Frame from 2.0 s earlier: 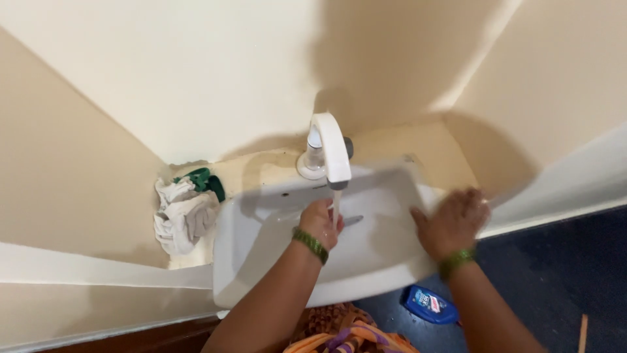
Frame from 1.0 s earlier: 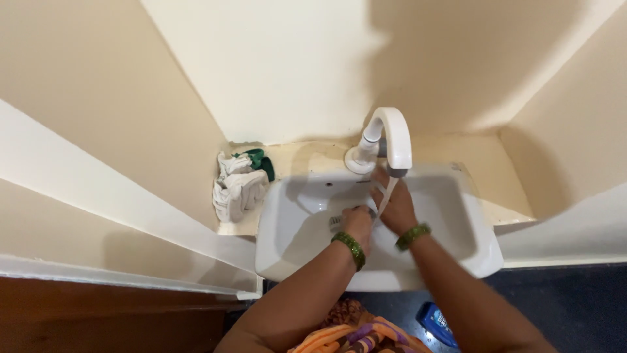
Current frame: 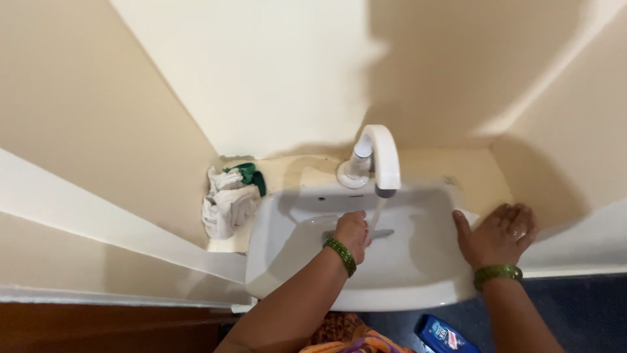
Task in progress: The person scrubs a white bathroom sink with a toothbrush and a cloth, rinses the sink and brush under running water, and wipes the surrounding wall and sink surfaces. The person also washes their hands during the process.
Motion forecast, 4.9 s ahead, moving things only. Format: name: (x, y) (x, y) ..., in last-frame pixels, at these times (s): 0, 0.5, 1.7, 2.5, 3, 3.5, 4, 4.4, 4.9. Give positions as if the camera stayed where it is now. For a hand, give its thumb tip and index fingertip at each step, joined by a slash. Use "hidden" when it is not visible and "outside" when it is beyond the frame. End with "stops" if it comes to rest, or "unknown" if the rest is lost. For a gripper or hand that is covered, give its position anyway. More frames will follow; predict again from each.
white and green cloth bundle: (231, 201) (231, 201) (250, 150) (244, 154) (244, 151) (236, 164) (243, 176) (242, 178) (266, 185)
left hand: (364, 211)/(368, 218) (355, 205)/(359, 206) (261, 143)/(256, 118) (259, 145)/(255, 126) (260, 136)/(255, 114) (246, 145)/(236, 122) (252, 160)/(242, 136) (249, 163)/(244, 144) (270, 166)/(263, 148)
right hand: (454, 212)/(508, 200) (410, 158)/(444, 147) (340, 152)/(336, 153) (397, 201)/(391, 205) (317, 179)/(314, 179) (245, 213)/(250, 185) (294, 173)/(328, 145) (327, 197)/(346, 170) (383, 210)/(387, 217)

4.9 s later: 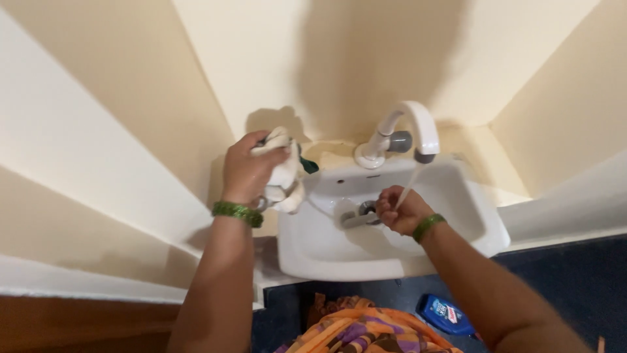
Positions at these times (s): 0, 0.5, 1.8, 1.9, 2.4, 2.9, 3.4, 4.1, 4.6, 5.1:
white and green cloth bundle: (282, 171) (272, 171) (279, 170) (274, 170) (272, 164) (271, 163) (269, 164) (263, 172) (279, 161) (287, 163)
left hand: (286, 151)/(276, 136) (276, 149)/(262, 139) (280, 148)/(270, 137) (278, 148)/(269, 135) (272, 142)/(263, 131) (270, 140)/(260, 131) (267, 139)/(259, 129) (260, 147)/(253, 138) (275, 135)/(267, 127) (282, 139)/(273, 132)
right hand: (385, 195)/(390, 200) (437, 130)/(439, 123) (371, 174)/(377, 152) (372, 185)/(372, 182) (423, 149)/(424, 153) (460, 192)/(496, 171) (399, 149)/(409, 139) (392, 132)/(390, 132) (433, 95)/(405, 86) (354, 101)/(327, 86)

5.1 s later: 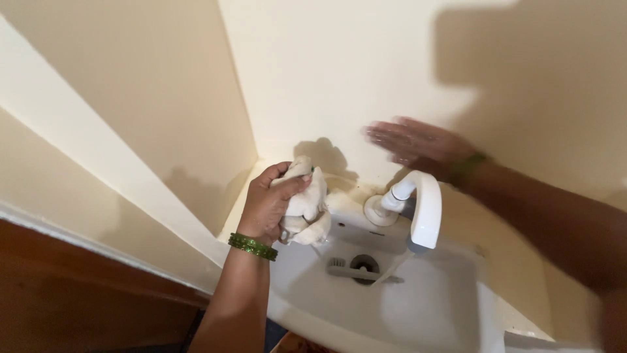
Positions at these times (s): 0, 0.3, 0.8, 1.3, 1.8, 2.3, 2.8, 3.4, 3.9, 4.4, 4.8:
white and green cloth bundle: (304, 202) (291, 218) (295, 228) (300, 208) (305, 212) (298, 219) (296, 219) (292, 222) (297, 221) (304, 223) (311, 223)
left hand: (306, 178)/(302, 165) (292, 192)/(287, 177) (293, 203)/(290, 187) (301, 185)/(300, 170) (309, 190)/(303, 175) (301, 197)/(298, 182) (300, 196)/(298, 181) (297, 201)/(295, 183) (301, 199)/(297, 181) (308, 202)/(304, 183) (318, 200)/(314, 180)
right hand: (396, 160)/(374, 138) (393, 167)/(357, 141) (315, 155)/(286, 151) (425, 166)/(407, 156) (396, 243)/(398, 257) (424, 228)/(445, 233) (389, 141)/(355, 113) (327, 143)/(303, 136) (411, 163)/(383, 162) (504, 216)/(497, 203) (390, 239)/(385, 251)

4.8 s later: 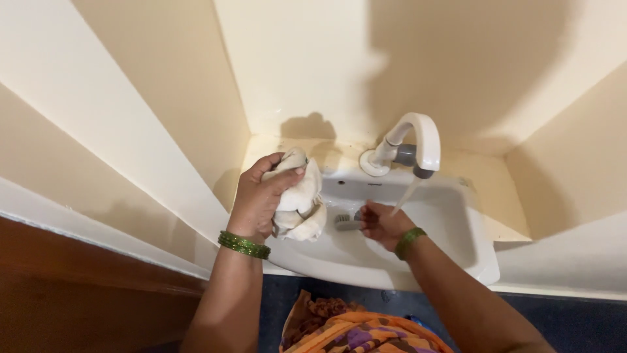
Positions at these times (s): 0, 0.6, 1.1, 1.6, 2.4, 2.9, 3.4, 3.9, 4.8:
white and green cloth bundle: (298, 196) (297, 199) (291, 191) (285, 200) (273, 200) (274, 207) (287, 196) (280, 195) (268, 193)
left hand: (300, 172)/(293, 156) (294, 173)/(288, 160) (290, 165)/(280, 153) (282, 172)/(273, 157) (268, 175)/(267, 157) (271, 183)/(269, 164) (285, 173)/(280, 157) (276, 170)/(272, 155) (267, 168)/(268, 150)
right hand: (373, 203)/(370, 215) (441, 168)/(444, 174) (455, 241)/(503, 229) (442, 171)/(473, 154) (386, 211)/(391, 221) (439, 145)/(442, 147) (399, 137)/(404, 139) (403, 198)/(399, 204) (370, 161)/(373, 155)

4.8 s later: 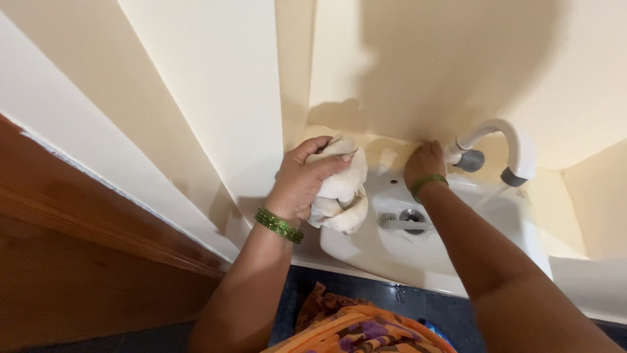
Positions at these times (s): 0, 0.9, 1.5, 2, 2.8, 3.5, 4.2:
white and green cloth bundle: (339, 185) (352, 147) (351, 153) (347, 157) (350, 156) (345, 161) (341, 165)
left hand: (346, 159)/(342, 142) (355, 124)/(346, 108) (353, 126)/(347, 112) (351, 131)/(346, 117) (357, 132)/(350, 117) (347, 136)/(337, 122) (344, 142)/(333, 128)
right hand: (415, 167)/(418, 161) (381, 212)/(379, 218) (303, 222)/(300, 195) (356, 176)/(372, 150) (389, 212)/(388, 217) (302, 214)/(308, 191) (423, 229)/(425, 236)

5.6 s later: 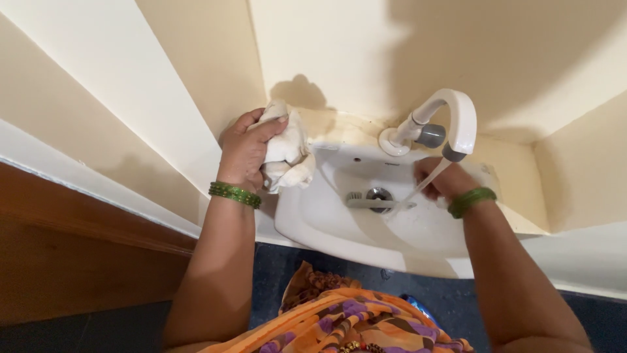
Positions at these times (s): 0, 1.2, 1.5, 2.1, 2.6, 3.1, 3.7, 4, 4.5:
left hand: (283, 119)/(273, 110) (278, 128)/(266, 118) (282, 129)/(270, 118) (287, 130)/(280, 117) (287, 131)/(280, 118) (291, 131)/(282, 119) (292, 128)/(287, 115) (291, 128)/(285, 115) (288, 126)/(282, 114)
right hand: (396, 173)/(401, 177) (400, 175)/(416, 154) (462, 201)/(478, 171) (341, 218)/(339, 215) (385, 190)/(387, 195) (399, 173)/(415, 150) (370, 196)/(374, 202) (401, 177)/(405, 186) (367, 194)/(374, 205)

